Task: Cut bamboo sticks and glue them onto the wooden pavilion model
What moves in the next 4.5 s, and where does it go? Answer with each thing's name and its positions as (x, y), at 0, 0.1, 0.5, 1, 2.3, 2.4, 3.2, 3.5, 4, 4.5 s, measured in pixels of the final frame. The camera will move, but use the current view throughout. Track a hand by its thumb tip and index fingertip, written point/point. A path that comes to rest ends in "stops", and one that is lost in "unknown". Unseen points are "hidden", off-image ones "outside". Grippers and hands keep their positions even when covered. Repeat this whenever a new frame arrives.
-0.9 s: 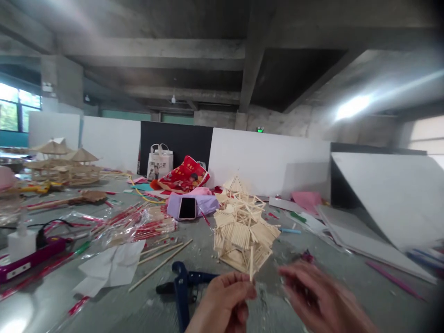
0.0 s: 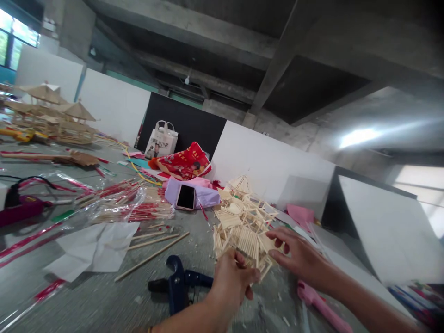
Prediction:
short bamboo stick: hidden hidden hidden hidden (251, 262) (251, 262) (257, 259) (258, 258) (257, 258) (262, 272)
left hand: (258, 271)/(242, 260) (258, 271)/(244, 259) (257, 270)/(248, 261) stops
right hand: (275, 250)/(266, 237) (272, 251)/(265, 237) (273, 250)/(266, 237) (269, 253)/(260, 238) (267, 254)/(259, 248) (268, 252)/(261, 249) (262, 264)/(269, 278) (259, 263)/(268, 276) (258, 263)/(266, 274) (263, 284)/(265, 306)

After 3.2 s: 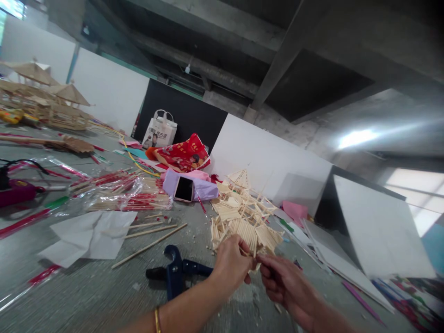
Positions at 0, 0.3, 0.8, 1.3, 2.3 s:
short bamboo stick: (255, 251) (255, 250) (254, 250) (259, 263) hidden
left hand: (254, 263)/(248, 253) (253, 263)/(249, 252) (253, 263)/(249, 252) (248, 260)/(248, 250) outside
right hand: (259, 255)/(265, 268) (256, 254)/(264, 266) (255, 254)/(262, 265) (260, 274)/(261, 294) outside

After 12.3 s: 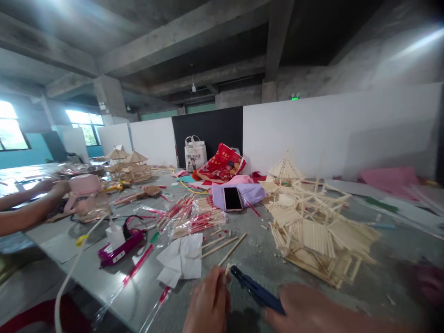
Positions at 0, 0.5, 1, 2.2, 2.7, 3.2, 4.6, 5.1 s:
dark blue cutter: (255, 290) (248, 286) stops
short bamboo stick: (228, 270) (233, 282) (368, 325) hidden (336, 280) (337, 278) hidden hidden
left hand: (226, 272)/(232, 285) (234, 291)/(236, 303) outside (337, 264)/(344, 257) (338, 263)/(334, 256) (335, 262)/(332, 253) (327, 260)/(328, 252) (329, 260)/(327, 253)
right hand: (271, 301)/(280, 317) (256, 327)/(257, 284) outside/(353, 308) (345, 258)/(329, 235) (339, 258)/(328, 234) (342, 257)/(326, 229) (353, 244)/(337, 227) (356, 258)/(329, 243)

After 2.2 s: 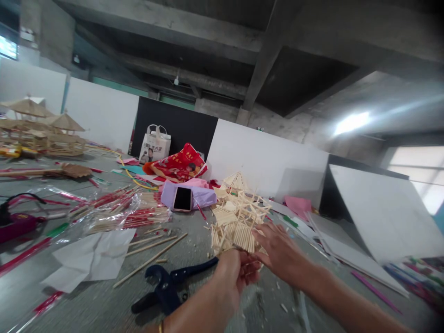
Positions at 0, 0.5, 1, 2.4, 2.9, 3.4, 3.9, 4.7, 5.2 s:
short bamboo stick: hidden (247, 270) (248, 268) hidden hidden hidden hidden (264, 286) (272, 291)
left hand: (250, 257)/(255, 252) (251, 256)/(250, 250) (249, 256)/(249, 249) (245, 255)/(247, 248) (246, 255)/(246, 249) (247, 257)/(246, 249) (250, 266)/(259, 272) (266, 269)/(267, 279) (275, 283)/(274, 288)
right hand: (257, 254)/(251, 235) (253, 254)/(251, 235) (255, 253)/(250, 231) (264, 242)/(257, 229) (263, 252)/(249, 241) (260, 250)/(250, 242) (266, 270)/(253, 262) unknown

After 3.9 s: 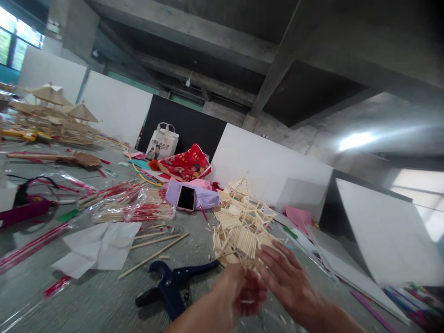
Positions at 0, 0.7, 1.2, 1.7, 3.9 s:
pink hot glue gun: hidden hidden (307, 297) (343, 276) (301, 258)
short bamboo stick: hidden (267, 293) (276, 299) (287, 324) hidden
left hand: (253, 272)/(263, 278) (270, 277)/(271, 287) (280, 292)/(278, 296) (289, 326)/(290, 323) unknown

